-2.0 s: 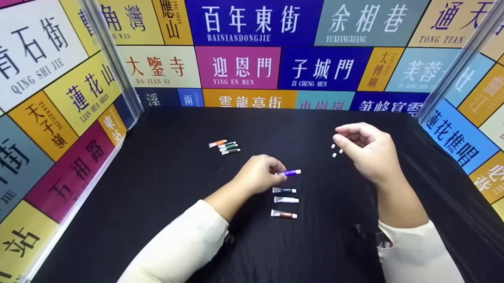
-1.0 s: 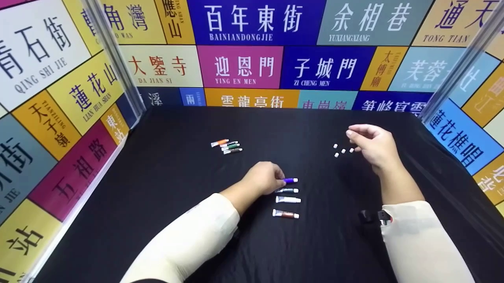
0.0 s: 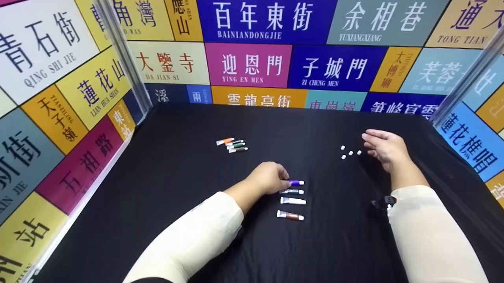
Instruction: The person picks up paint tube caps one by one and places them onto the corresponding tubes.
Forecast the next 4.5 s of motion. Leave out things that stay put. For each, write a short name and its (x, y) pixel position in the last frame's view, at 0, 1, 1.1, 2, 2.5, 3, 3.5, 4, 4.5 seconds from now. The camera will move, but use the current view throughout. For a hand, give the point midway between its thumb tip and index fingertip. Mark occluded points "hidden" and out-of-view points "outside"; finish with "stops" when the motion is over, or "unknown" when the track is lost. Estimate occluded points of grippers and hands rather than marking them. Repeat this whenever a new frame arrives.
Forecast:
small white cap: (359, 153) (359, 153) (359, 153) (361, 149) (359, 144) (355, 143) (354, 141) stops
left hand: (293, 179) (293, 179) (293, 178) (286, 164) (272, 153) (258, 148) (253, 144) (249, 142) (245, 144)
right hand: (367, 130) (361, 145) (362, 146) (362, 145) (360, 140) (357, 137) (355, 135) (352, 137) (351, 139)

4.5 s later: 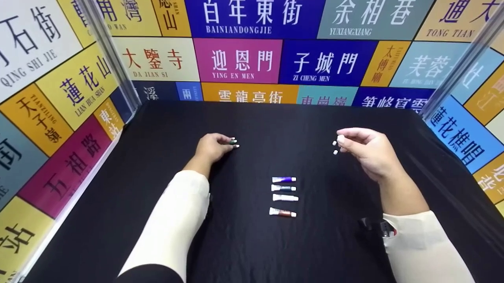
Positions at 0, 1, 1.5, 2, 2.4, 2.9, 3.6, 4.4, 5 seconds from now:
dark brown paint tube: (234, 146) (232, 145) (234, 142) (244, 140) (248, 139) (252, 136) (264, 136) (274, 139) (283, 146)
small white cap: (341, 138) (342, 137) (340, 142) (338, 148) (336, 153) (333, 159) (332, 164) (332, 168) (326, 171)
left hand: (237, 141) (237, 144) (241, 140) (252, 138) (257, 137) (261, 134) (274, 133) (286, 137) (297, 145)
right hand: (342, 134) (343, 133) (342, 140) (341, 145) (339, 152) (335, 158) (334, 163) (333, 168) (328, 168)

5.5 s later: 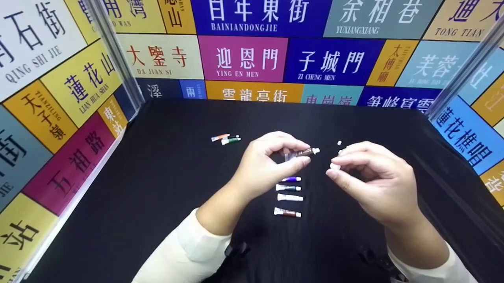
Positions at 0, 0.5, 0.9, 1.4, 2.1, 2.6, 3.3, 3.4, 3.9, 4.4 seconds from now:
dark brown paint tube: (303, 153) (307, 159) (309, 162) (310, 163) (310, 165) (310, 162) (309, 163) (309, 163) (310, 162) (307, 158)
small white cap: (335, 167) (331, 164) (330, 162) (328, 163) (324, 163) (326, 160) (324, 160) (324, 160) (326, 160) (323, 156)
left hand: (312, 151) (318, 157) (320, 159) (322, 162) (323, 163) (321, 160) (321, 160) (321, 160) (321, 160) (317, 156)
right hand: (336, 166) (333, 164) (332, 163) (331, 162) (331, 164) (332, 156) (329, 158) (329, 158) (332, 152) (329, 157)

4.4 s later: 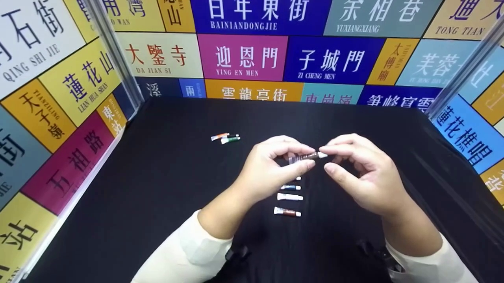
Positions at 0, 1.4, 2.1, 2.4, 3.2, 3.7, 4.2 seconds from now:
dark brown paint tube: (307, 157) (307, 158) (308, 154) (302, 149) (289, 158) (289, 165) (290, 169)
small white cap: (323, 155) (322, 156) (322, 152) (315, 146) (299, 157) (297, 165) (296, 170)
left hand: (317, 155) (318, 157) (312, 153) (308, 148) (296, 158) (294, 164) (293, 167)
right hand: (329, 156) (325, 156) (329, 151) (334, 149) (339, 142) (348, 130) (351, 124)

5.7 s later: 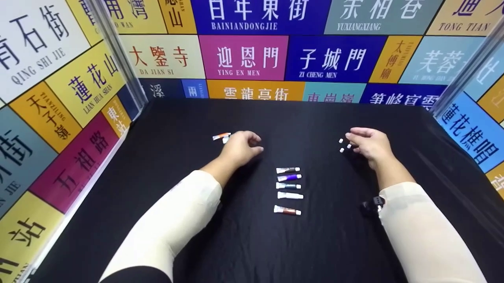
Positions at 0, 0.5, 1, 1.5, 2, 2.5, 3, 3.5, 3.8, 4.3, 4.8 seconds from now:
green paint tube: (225, 141) (230, 139) (234, 138) (235, 138) (234, 139) (235, 139) (235, 136) (236, 132) (236, 131) (241, 129) (245, 128)
small white cap: (349, 146) (349, 146) (349, 146) (348, 147) (349, 147) (348, 148) (348, 144) (347, 140) (346, 137) (344, 135) (338, 132)
left hand: (266, 141) (245, 128) (236, 133) (238, 135) (238, 139) (237, 141) (238, 135) (241, 132) (242, 130) (246, 127) (252, 126)
right hand: (352, 129) (354, 132) (352, 139) (351, 141) (350, 144) (351, 145) (350, 143) (350, 137) (350, 134) (347, 131) (341, 129)

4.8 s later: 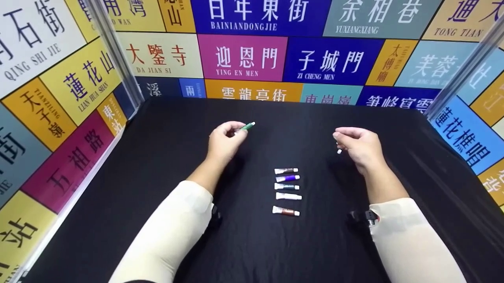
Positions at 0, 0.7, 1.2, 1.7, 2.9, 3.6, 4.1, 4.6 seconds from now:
green paint tube: (246, 128) (264, 128) (271, 129) (273, 129) (282, 135) (291, 147) (296, 152) (299, 155)
small white cap: (336, 134) (335, 132) (338, 129) (339, 129) (344, 140) (340, 147) (330, 150) (324, 154)
left hand: (251, 126) (268, 127) (275, 127) (278, 128) (285, 134) (294, 144) (299, 149) (303, 151)
right hand: (339, 130) (336, 129) (340, 124) (341, 124) (348, 138) (344, 147) (334, 150) (328, 153)

